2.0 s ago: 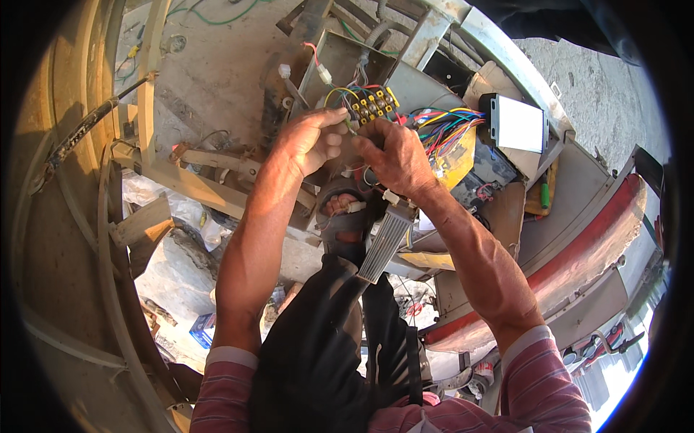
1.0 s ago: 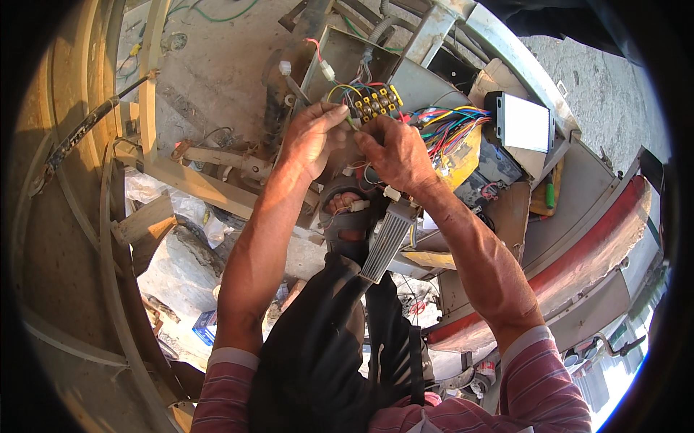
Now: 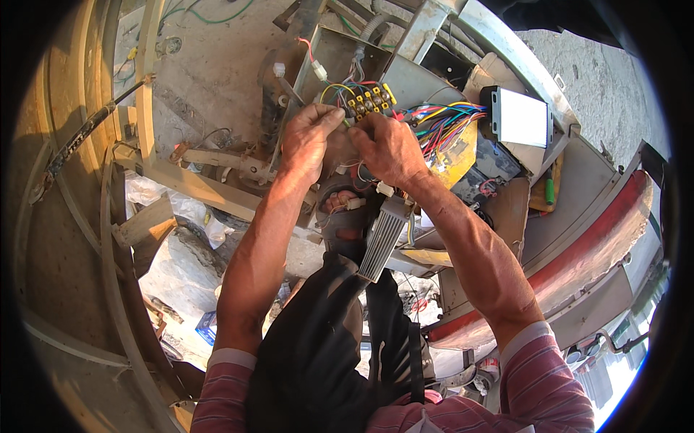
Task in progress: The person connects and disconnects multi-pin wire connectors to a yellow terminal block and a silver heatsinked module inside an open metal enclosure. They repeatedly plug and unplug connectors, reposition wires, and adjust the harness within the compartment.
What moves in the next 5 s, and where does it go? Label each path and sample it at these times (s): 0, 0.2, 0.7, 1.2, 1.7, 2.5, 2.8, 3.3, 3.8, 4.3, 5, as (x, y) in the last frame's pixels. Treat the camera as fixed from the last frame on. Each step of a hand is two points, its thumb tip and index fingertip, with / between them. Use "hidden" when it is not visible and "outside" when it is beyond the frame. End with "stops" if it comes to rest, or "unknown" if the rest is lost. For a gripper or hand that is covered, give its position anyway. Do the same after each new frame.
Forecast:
connector with yellow and green wires: (349, 121) (349, 122) (347, 126) (349, 124) (349, 124) (347, 123) (346, 122) (347, 123) (345, 127) (344, 125) (334, 117)
left hand: (338, 109)/(338, 113) (338, 111)/(339, 114) (334, 111)/(337, 113) (340, 110)/(341, 117) (340, 112)/(342, 117) (344, 109)/(338, 122) (340, 108)/(334, 122) (341, 111)/(342, 123) (336, 108)/(341, 118) (337, 113)/(342, 120) (335, 127)/(336, 129)
right hand: (354, 132)/(362, 136) (354, 133)/(361, 136) (347, 140)/(359, 134) (354, 138)/(362, 135) (352, 138)/(359, 135) (353, 137)/(361, 129) (352, 136)/(360, 130) (352, 135)/(360, 129) (345, 138)/(361, 132) (346, 135)/(355, 133) (490, 270)/(491, 262)

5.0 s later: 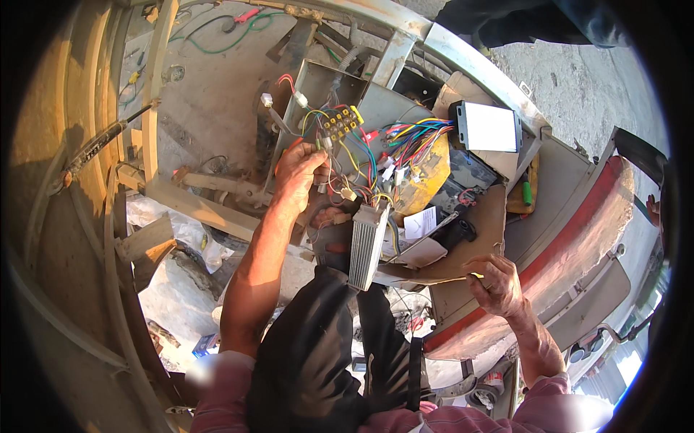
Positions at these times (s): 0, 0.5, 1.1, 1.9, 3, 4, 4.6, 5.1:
white connector on grey cable: (267, 100) (267, 100) (267, 100) (250, 104) (269, 142) (257, 116) (257, 116) (255, 111)
white connector on thin module wires: (322, 186) hidden hidden hidden hidden (299, 168) stops
left hand: (322, 150)/(323, 153) (302, 158)/(302, 155) (269, 150)/(268, 144) (259, 114)/(257, 111) (301, 145)/(301, 146) (310, 173)/(304, 156) (298, 177)/(297, 167) (265, 114)/(261, 112)
right hand: (474, 272)/(473, 263) (520, 267)/(522, 261) (512, 268)/(517, 262) (512, 268)/(516, 264) (512, 269)/(516, 262) (510, 260)/(512, 251) (308, 179)/(302, 165) (316, 170)/(315, 167)

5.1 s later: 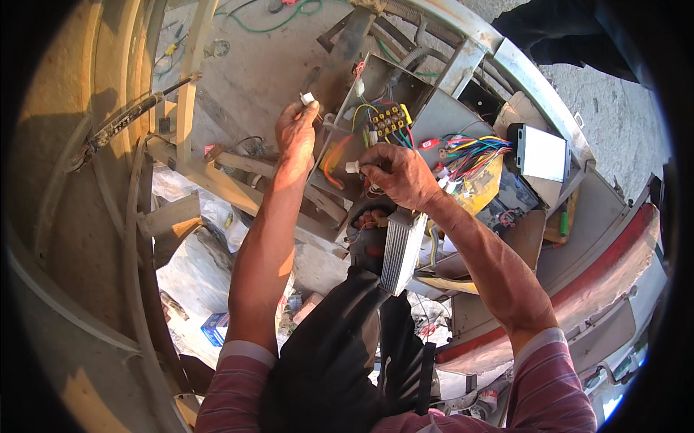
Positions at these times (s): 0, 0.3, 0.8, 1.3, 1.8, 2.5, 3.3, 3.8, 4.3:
white connector on grey cable: (307, 99) (338, 149) (349, 154) (345, 159) (347, 160) (344, 161) (352, 158) (344, 162) (344, 162)
left hand: (316, 103)/(311, 100) (334, 155)/(337, 139) (339, 155)/(346, 141) (334, 162)/(342, 151) (339, 162)/(344, 153) (328, 154)/(333, 173) (343, 147)/(352, 161) (313, 158)/(323, 184) (325, 174)/(327, 189)
right hand: (366, 170)/(365, 166) (375, 163)/(374, 160) (370, 163)/(372, 159) (366, 167)/(367, 163) (366, 169)/(368, 164) (363, 172)/(366, 165) (365, 169)/(366, 162) (452, 208)/(448, 201) (531, 185)/(551, 154)

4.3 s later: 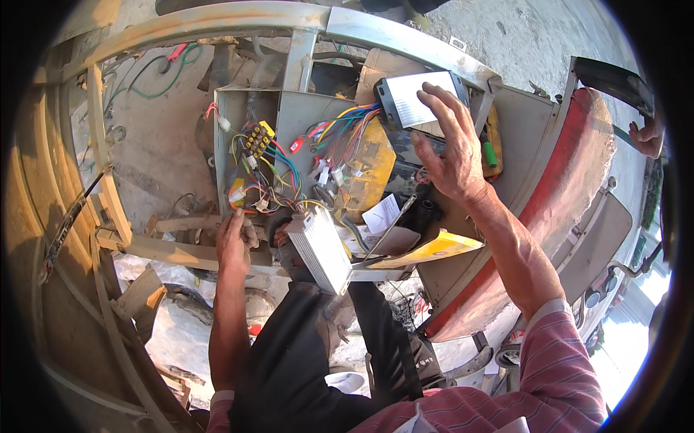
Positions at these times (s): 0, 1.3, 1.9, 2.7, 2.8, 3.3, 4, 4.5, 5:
white plug with short red wires: (224, 123) (224, 123) (224, 123) (224, 123) (224, 123) (223, 122) (229, 132) (238, 131) (234, 142)
left hand: (235, 209)/(244, 221) (390, 205)/(394, 187) (345, 146)/(343, 116) (195, 145)/(194, 138) (198, 141)/(196, 135) (216, 109)/(213, 97) (221, 122)/(220, 115) (229, 125)/(232, 114) (226, 124)/(229, 119)
right hand: (418, 135)/(423, 93) (507, 215)/(511, 211) stops

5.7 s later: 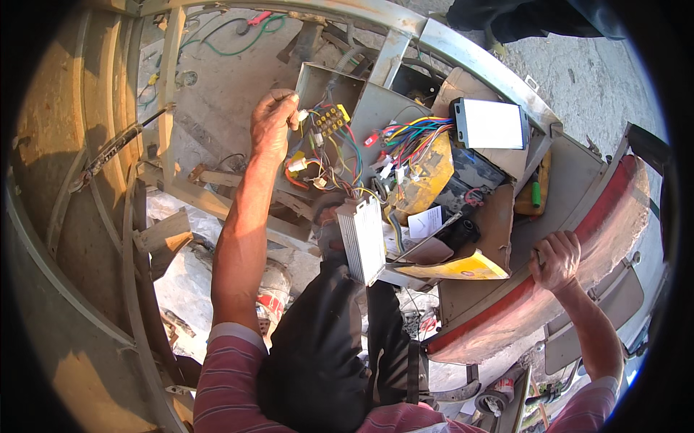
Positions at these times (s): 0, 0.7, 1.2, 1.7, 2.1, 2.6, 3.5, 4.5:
white plug with short red wires: (301, 115) (287, 119) (294, 131) (303, 131) (309, 130) (315, 128) (318, 129) (320, 120)
left hand: (292, 97)/(295, 97) (249, 126)/(251, 122) (261, 138)/(265, 137) (284, 146)/(282, 139) (301, 155)/(300, 145) (299, 141)/(303, 133) (299, 134)/(304, 137) (309, 127)/(319, 108)
right hand: (536, 253)/(542, 251) (536, 253)/(542, 250) (537, 253)/(542, 248) (500, 243)/(501, 235) (315, 157)/(314, 145) (320, 141)/(323, 145) (328, 147)/(326, 148) (325, 127)/(330, 134)

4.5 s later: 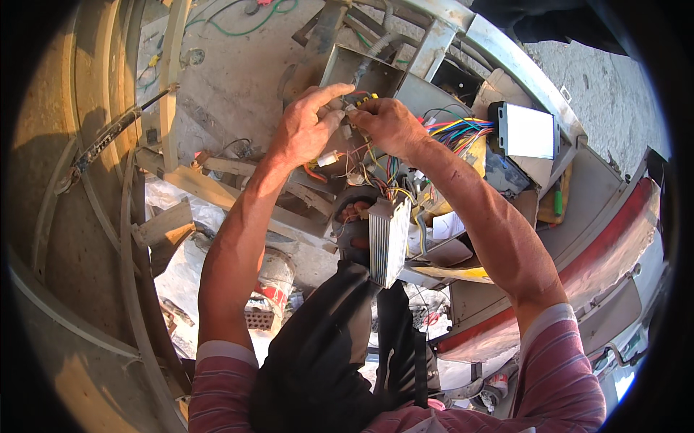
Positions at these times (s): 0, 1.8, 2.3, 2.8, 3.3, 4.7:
white plug with short red wires: (349, 109) (418, 169) (501, 187) (513, 188) hidden hidden
left hand: (335, 116)/(348, 96) (313, 101)/(318, 95) (295, 138)/(299, 130) (285, 144)/(288, 137) (302, 153)/(304, 147) (338, 164)/(346, 152)
right hand: (354, 117)/(357, 124) (407, 173)/(411, 162) (504, 198)/(493, 188) (513, 203)/(511, 206) (470, 198)/(469, 183) (390, 168)/(390, 158)

